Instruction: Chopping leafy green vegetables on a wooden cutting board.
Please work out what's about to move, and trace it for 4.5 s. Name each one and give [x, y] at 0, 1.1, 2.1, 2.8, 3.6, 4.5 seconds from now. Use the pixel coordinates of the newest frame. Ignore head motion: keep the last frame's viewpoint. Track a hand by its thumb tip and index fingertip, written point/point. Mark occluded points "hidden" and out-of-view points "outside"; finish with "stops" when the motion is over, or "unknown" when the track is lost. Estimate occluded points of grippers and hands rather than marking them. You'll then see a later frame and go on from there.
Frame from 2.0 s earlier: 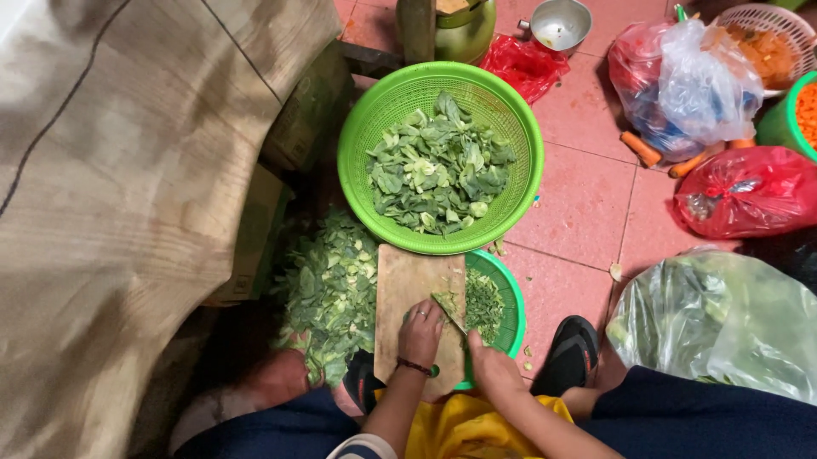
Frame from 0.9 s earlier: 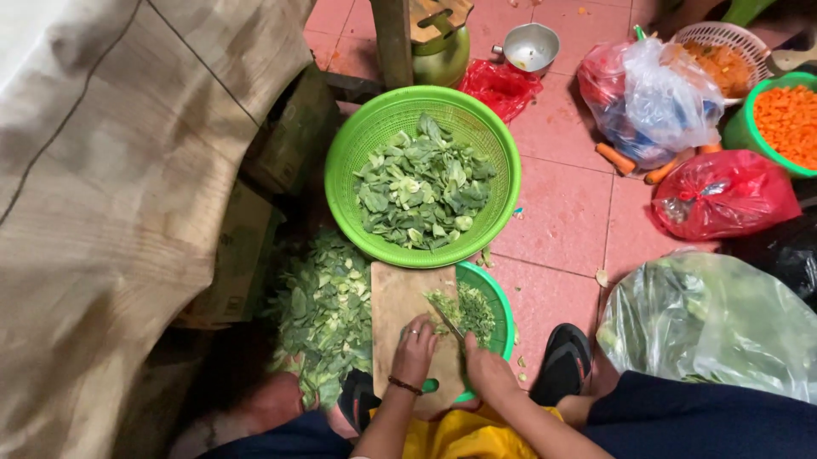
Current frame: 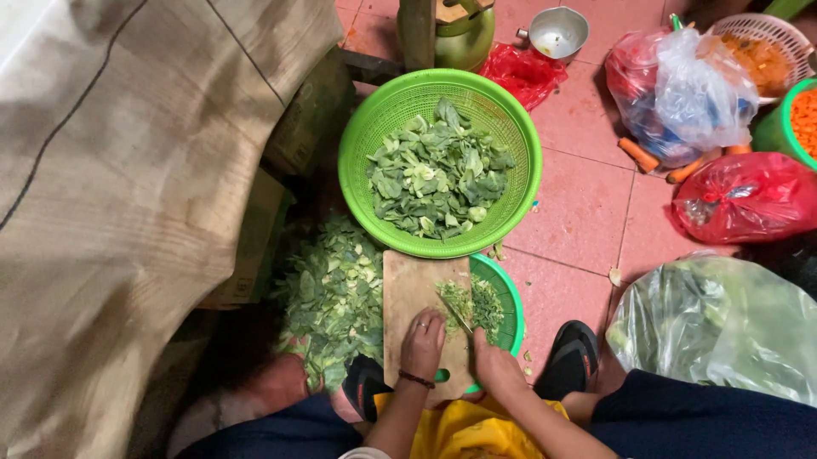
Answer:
right hand: [485, 352]/[483, 342] [479, 368]/[478, 352] [486, 365]/[482, 355] [483, 363]/[480, 347] [490, 365]/[487, 354] [489, 358]/[483, 347]

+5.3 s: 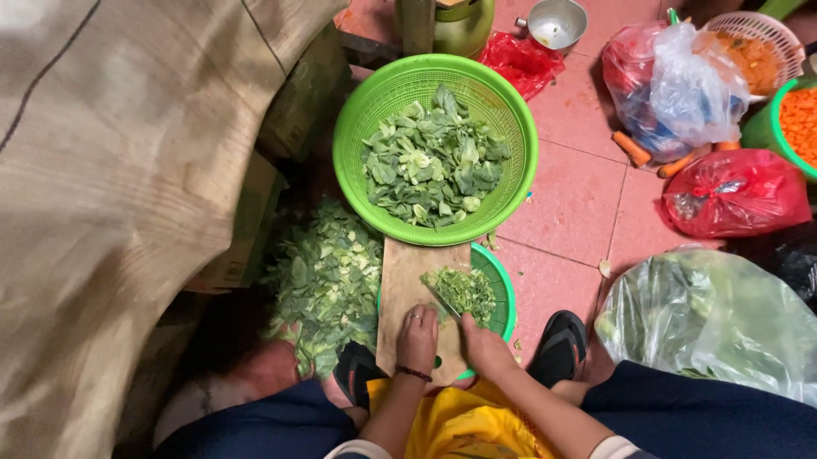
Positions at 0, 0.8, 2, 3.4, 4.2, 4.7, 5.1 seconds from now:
red-handled kitchen knife: [456, 315] [458, 332] [472, 344] [472, 337] [475, 344] [463, 337] [449, 333]
right hand: [474, 336]/[470, 326] [475, 352]/[469, 333] [489, 369]/[486, 348] [490, 359]/[485, 342] [495, 368]/[488, 352] [479, 361]/[476, 344] [462, 354]/[461, 343]

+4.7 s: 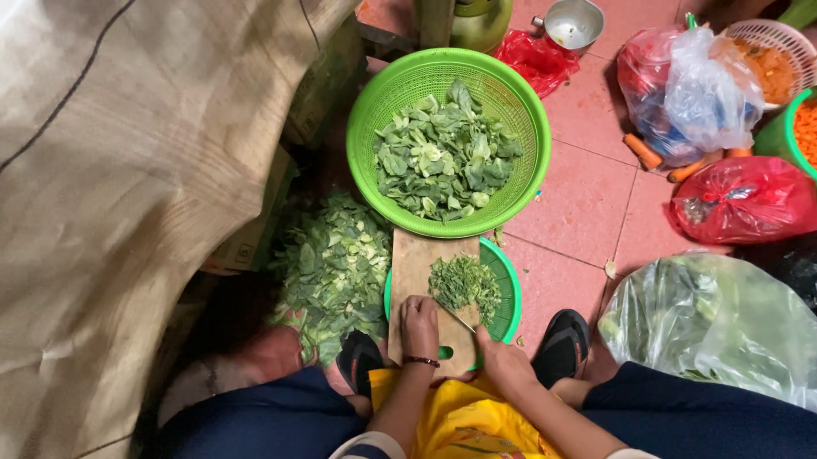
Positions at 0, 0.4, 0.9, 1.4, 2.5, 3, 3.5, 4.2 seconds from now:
red-handled kitchen knife: [471, 329] [457, 324] [465, 332] [466, 339] [522, 340] [606, 288] [596, 294] [602, 291]
finely shredded greens: [461, 283] [457, 282] [460, 284] [460, 287] [462, 286] [511, 298] [497, 283] [486, 278]
left hand: [431, 309]/[431, 305] [430, 309]/[429, 305] [428, 307]/[427, 305] [428, 310]/[424, 308] [426, 303]/[419, 285] [503, 293]/[498, 273] [514, 305]/[514, 291] [498, 297]/[491, 287]
right hand: [486, 353]/[484, 337] [470, 346]/[469, 335] [486, 356]/[479, 338] [488, 363]/[480, 345] [553, 373]/[547, 355] [631, 326]/[628, 307] [624, 328]/[617, 306] [622, 319]/[625, 307]

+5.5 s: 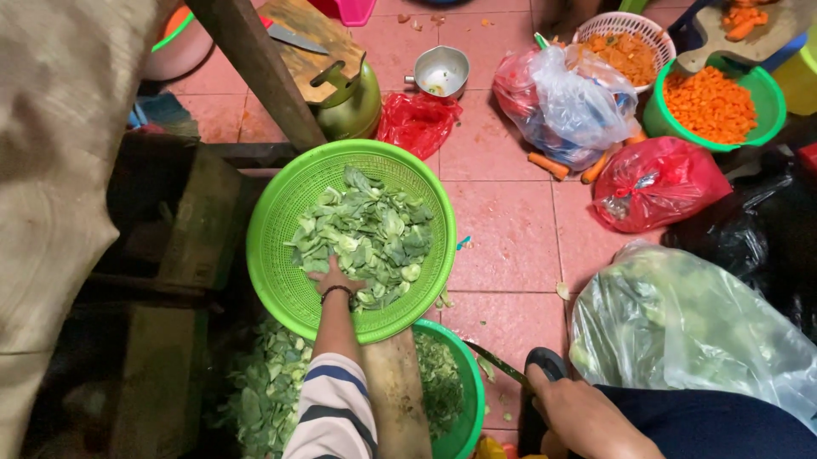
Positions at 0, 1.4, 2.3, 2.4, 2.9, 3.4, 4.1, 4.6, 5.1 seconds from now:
red-handled kitchen knife: [514, 374] [519, 370] [510, 376] [507, 379] [492, 396] [478, 395] [494, 367] [507, 344] [551, 330]
wooden cutting board: [393, 402] [393, 402] [393, 402] [393, 402] [374, 410] [371, 417] [369, 405] stops
handful of leafy green sprouts: hidden [372, 267] [363, 354] [372, 371] [364, 386] [364, 386] [409, 398] [477, 368] [512, 355]
small stack of round green leaves: hidden hidden hidden hidden hidden hidden [344, 406] [348, 390] [359, 393]
left hand: [368, 284]/[330, 254] [385, 291]/[370, 268] [353, 354]/[350, 331] [368, 376]/[361, 352] [359, 407]/[337, 386] [348, 411]/[326, 388] [377, 428]/[377, 401] [384, 392]/[379, 373] [419, 360]/[411, 350]
right hand: [549, 405]/[542, 382] [541, 394]/[540, 375] [529, 405]/[530, 379] [527, 407]/[529, 383] [514, 420]/[518, 399] [498, 420]/[502, 399] outside/[424, 435] [479, 381]/[476, 351] [527, 348]/[521, 340]

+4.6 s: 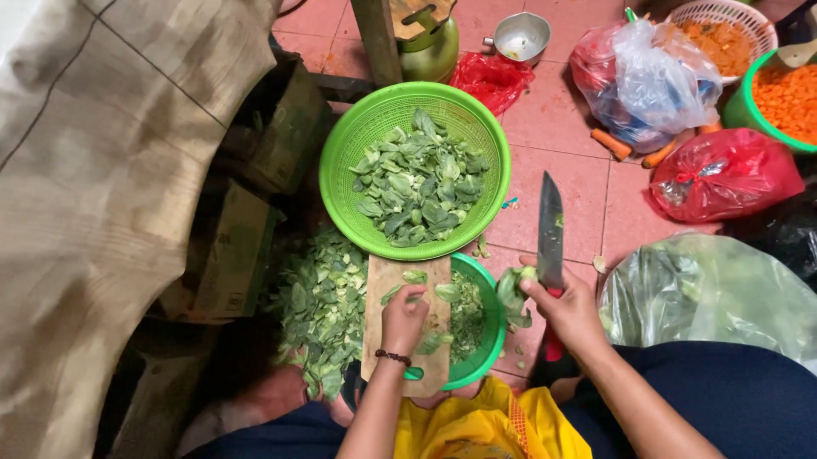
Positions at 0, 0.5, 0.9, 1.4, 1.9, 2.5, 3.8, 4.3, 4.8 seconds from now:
red-handled kitchen knife: [550, 261] [590, 264] [549, 282] [535, 280] [530, 277] [495, 310] [478, 329] [485, 318] [467, 325]
handful of leafy green sprouts: [514, 293] [547, 292] [514, 312] [502, 312] [502, 309] [479, 342] [474, 367] [470, 353] [464, 360]
small stack of round green leaves: [396, 297] [404, 303] [404, 303] [404, 303] [404, 303] [404, 303] [404, 303] [407, 316] [399, 308]
left hand: [427, 303]/[425, 288] [458, 292]/[452, 282] [495, 297]/[487, 285] [487, 296]/[498, 289] [445, 337]/[443, 320] [462, 332]/[473, 322] [461, 353]/[450, 343] [410, 302]/[411, 298] [451, 339]/[453, 332]
right hand: [520, 287]/[520, 266] [565, 275]/[561, 271] [533, 295]/[524, 284] [513, 296]/[508, 292] [508, 294]/[505, 288] [478, 329]/[474, 321] [466, 357]/[464, 346] [469, 341]/[470, 331] [457, 352]/[454, 330]

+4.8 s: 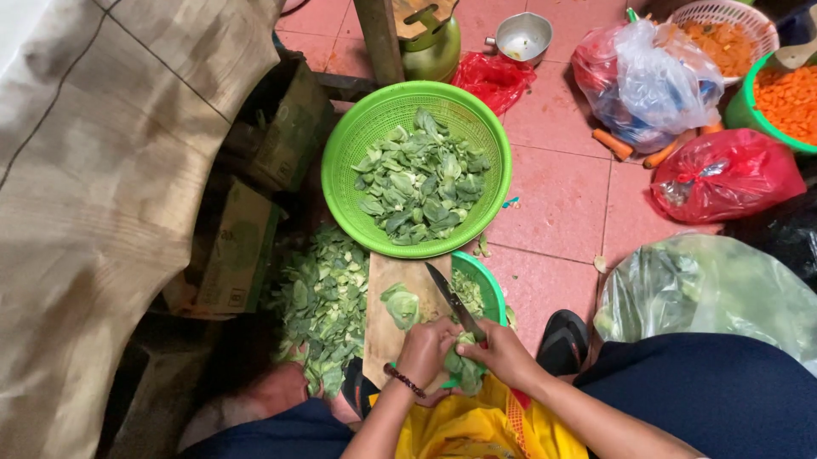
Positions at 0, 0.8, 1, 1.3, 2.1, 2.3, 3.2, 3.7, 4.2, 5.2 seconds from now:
red-handled kitchen knife: [468, 324] [474, 321] [459, 326] [452, 324] [466, 337] [467, 344] [468, 342] [462, 330] [461, 335] [459, 327]
handful of leafy green sprouts: [465, 360] [458, 354] [442, 344] [442, 334] [436, 320] [435, 319] [439, 315] stops
small stack of round green leaves: [401, 306] [405, 281] stops
left hand: [452, 338]/[454, 331] [402, 300]/[406, 267] [441, 348]/[437, 313] [433, 339]/[433, 315] [439, 327]/[434, 311] [439, 325]/[435, 315] [434, 321]/[432, 312] [434, 319]/[429, 310] [433, 318]/[429, 313] [431, 328]/[426, 319]
right hand: [458, 350]/[456, 328] [459, 341]/[458, 332] [442, 342]/[440, 330] [444, 342]/[443, 328] [486, 363]/[482, 351] [492, 370]/[485, 357] [493, 366]/[485, 350] [473, 365]/[474, 336] [484, 360]/[474, 342] [474, 354]/[471, 334]

